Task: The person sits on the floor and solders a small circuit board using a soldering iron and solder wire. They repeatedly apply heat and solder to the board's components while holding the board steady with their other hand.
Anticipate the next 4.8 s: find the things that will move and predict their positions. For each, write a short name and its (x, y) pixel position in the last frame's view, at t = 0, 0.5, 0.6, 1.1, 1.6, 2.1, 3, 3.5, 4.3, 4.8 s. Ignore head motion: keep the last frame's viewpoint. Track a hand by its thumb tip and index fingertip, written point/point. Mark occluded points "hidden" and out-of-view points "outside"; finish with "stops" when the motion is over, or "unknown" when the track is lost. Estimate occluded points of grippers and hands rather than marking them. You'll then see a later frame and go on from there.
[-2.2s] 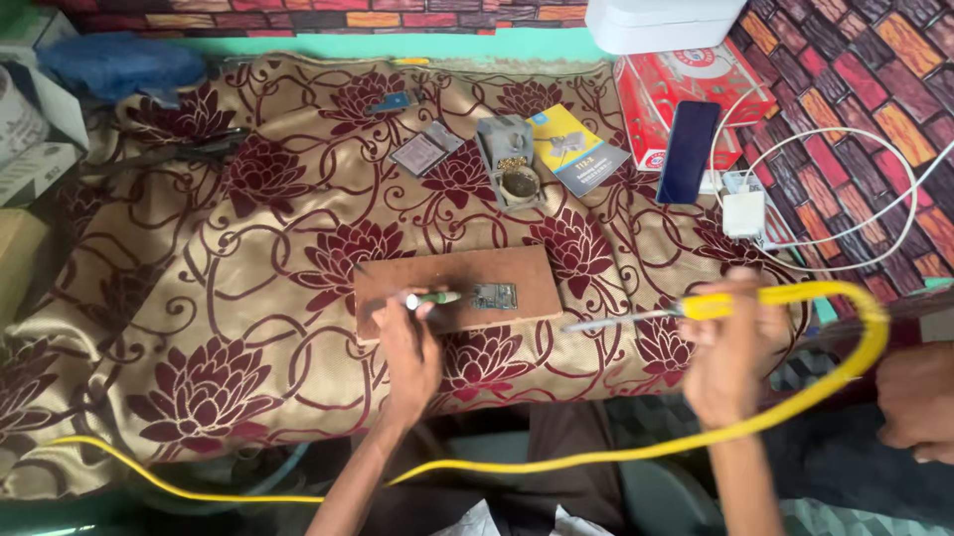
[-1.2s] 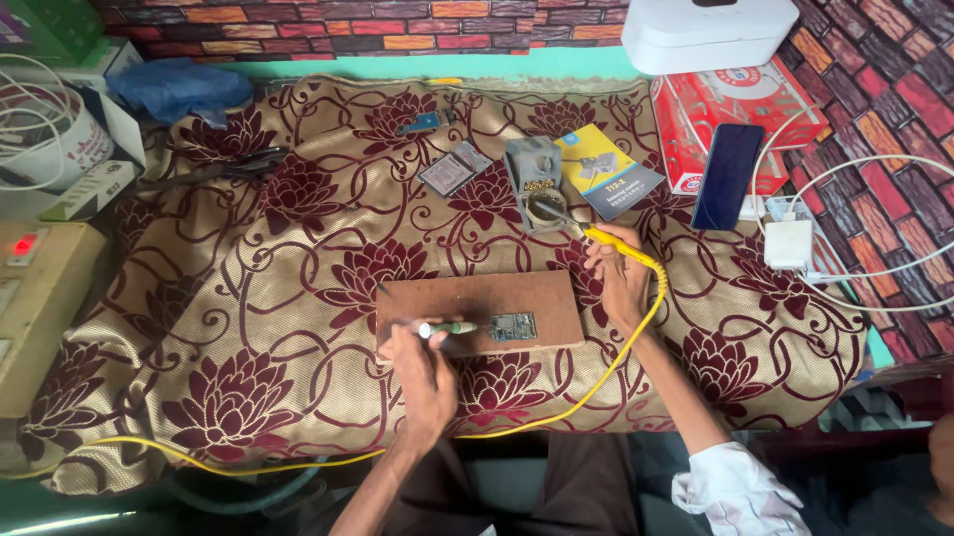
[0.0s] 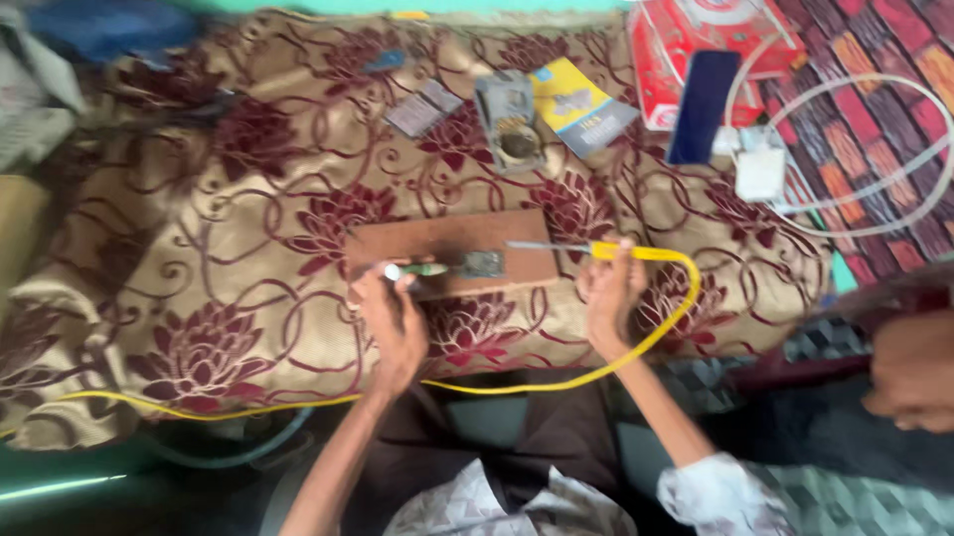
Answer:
yellow soldering iron: (599, 250) (590, 261) (589, 262) (587, 266) (595, 262) (590, 262) (592, 260) (590, 261) (589, 256) (582, 263)
green screwdriver with white cap: (422, 270) (420, 270) (420, 270) (417, 272) (561, 279) (941, 368) (440, 279) (424, 263) (408, 263) (410, 265)
left hand: (400, 283)/(403, 268) (401, 277)/(403, 265) (402, 277)/(403, 264) (400, 282)/(394, 268) (494, 254)/(517, 247) (877, 303)/(903, 338) (419, 272)/(429, 269) (405, 258)/(414, 252) (391, 265)/(398, 258) (395, 266)/(402, 259)
right hand: (630, 239)/(608, 241) (620, 248)/(601, 251) (617, 250)/(600, 254) (612, 251)/(595, 257) (624, 243)/(603, 253) (936, 363)/(928, 354) (619, 247)/(599, 254) (621, 249)/(601, 253) (618, 243)/(598, 251) (608, 250)/(590, 259)

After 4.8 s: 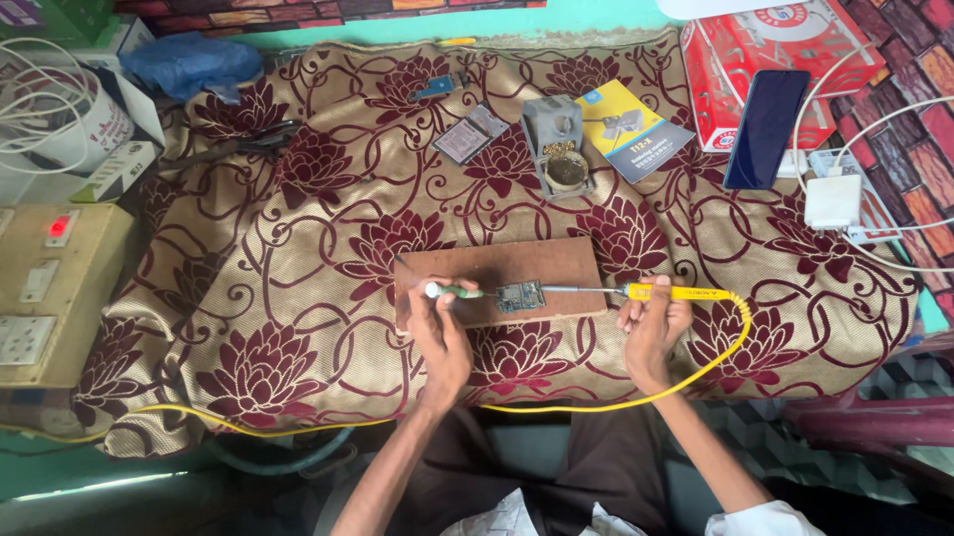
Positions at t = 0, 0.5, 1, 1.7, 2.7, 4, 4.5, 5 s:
yellow soldering iron: (634, 292) (632, 292) (630, 291) (630, 290) (636, 275) (650, 194) (660, 257) (665, 262)
right hand: (662, 279)/(642, 287) (655, 279)/(640, 288) (653, 277)/(636, 286) (653, 276)/(637, 286) (670, 269)/(648, 268) (669, 191)/(656, 177) (700, 252)/(667, 255) (708, 252)/(669, 264)

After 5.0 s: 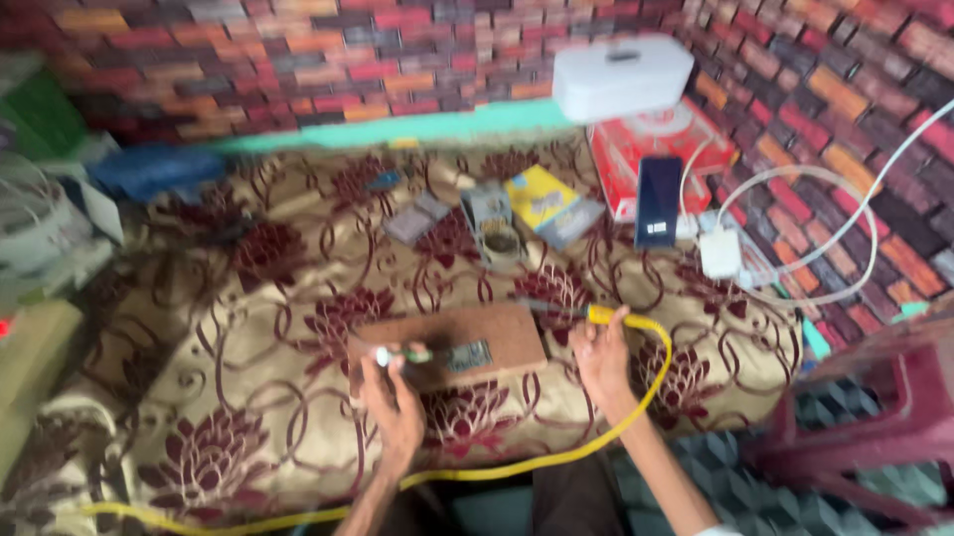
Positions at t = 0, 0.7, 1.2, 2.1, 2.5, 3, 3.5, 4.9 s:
yellow soldering iron: (595, 314) (580, 333) (574, 338) (569, 342) (569, 343) (564, 341) (550, 335) (539, 264)
right hand: (628, 303)/(598, 316) (607, 316)/(585, 326) (598, 319)/(577, 330) (592, 322)/(575, 333) (586, 322)/(569, 332) (579, 326)/(567, 336) (559, 316)/(555, 335) (541, 264)/(538, 248)

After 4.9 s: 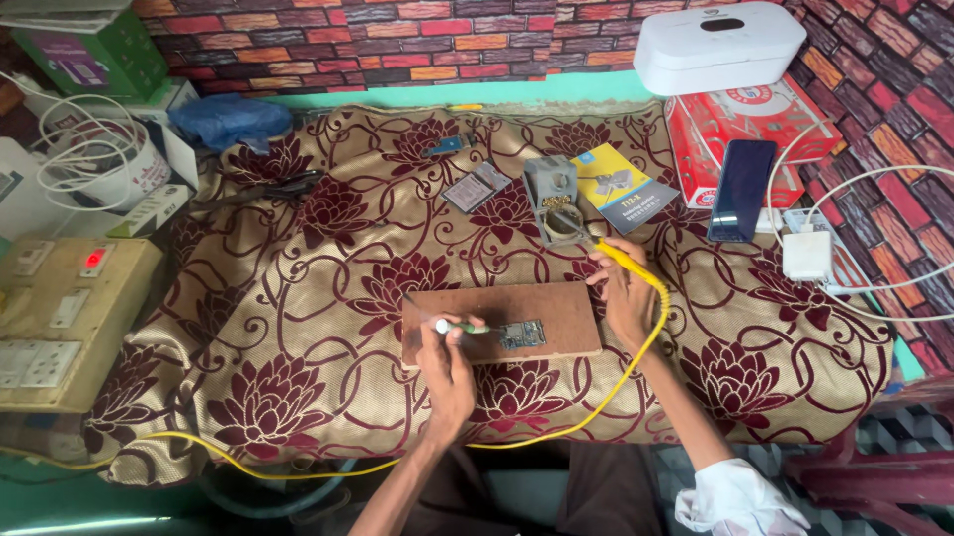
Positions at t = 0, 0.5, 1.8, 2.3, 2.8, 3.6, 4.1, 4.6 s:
yellow soldering iron: (604, 247) (601, 248) (626, 330) stops
right hand: (607, 248)/(605, 231) (606, 251)/(601, 230) (656, 308)/(636, 321) (652, 300)/(636, 318) (672, 300)/(642, 312) (654, 303)/(636, 319) (665, 308)/(637, 320) (664, 307)/(638, 312)

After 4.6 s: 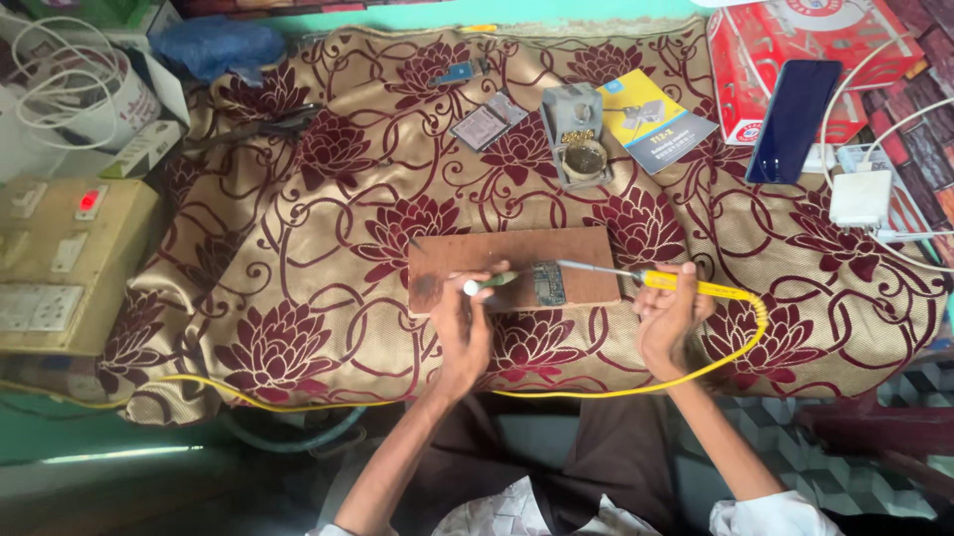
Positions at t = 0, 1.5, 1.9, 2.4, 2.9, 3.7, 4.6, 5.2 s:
small circuit board: (547, 283) (551, 258) (547, 269) (546, 276) stops
left hand: (479, 284)/(486, 277) (492, 286)/(501, 274) (473, 274)/(476, 262) (469, 275)/(472, 264) (470, 278)/(471, 267) (468, 281)/(470, 273) (474, 284)/(477, 275) (482, 288)/(486, 278)
right hand: (694, 252)/(665, 258) (685, 253)/(660, 261) (687, 265)/(668, 267) (700, 262)/(667, 274) (690, 264)/(661, 273) (685, 264)/(658, 272) (714, 257)/(673, 268) (717, 259)/(678, 271)

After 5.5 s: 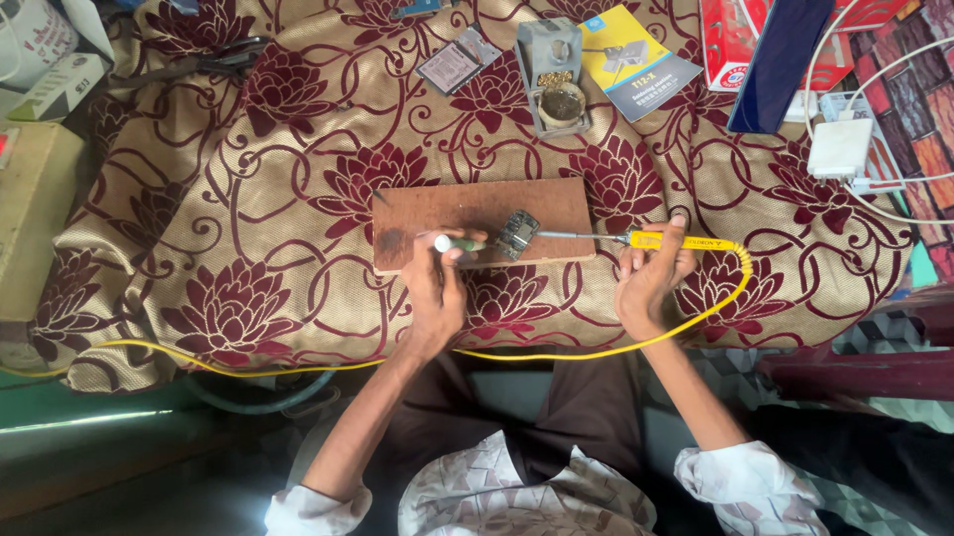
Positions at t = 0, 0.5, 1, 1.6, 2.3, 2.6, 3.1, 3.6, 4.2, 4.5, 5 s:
yellow soldering iron: (637, 238) (633, 239) (622, 221) (569, 171) (618, 204) (670, 136) (610, 135) (643, 158) (649, 229) (642, 228) (635, 236)
green screwdriver with white cap: (465, 244) (465, 241) (464, 238) (462, 232) (463, 231) (465, 231) (463, 230) (454, 220) (454, 226) (455, 226) (425, 226)
left hand: (452, 242)/(456, 233) (453, 240)/(458, 231) (447, 237)/(457, 225) (448, 235)/(457, 218) (452, 235)/(460, 221) (451, 234)/(460, 219) (449, 231)/(458, 222) (443, 219)/(449, 208) (440, 214)/(445, 200) (443, 219)/(448, 206) (416, 224)/(412, 207)
right hand: (690, 206)/(650, 224) (677, 210)/(644, 231) (651, 199)/(632, 217) (560, 140)/(570, 172) (646, 179)/(629, 201) (696, 133)/(693, 126) (613, 129)/(614, 108) (665, 141)/(661, 121) (692, 212)/(659, 196) (680, 212)/(654, 198) (681, 219)/(647, 207)

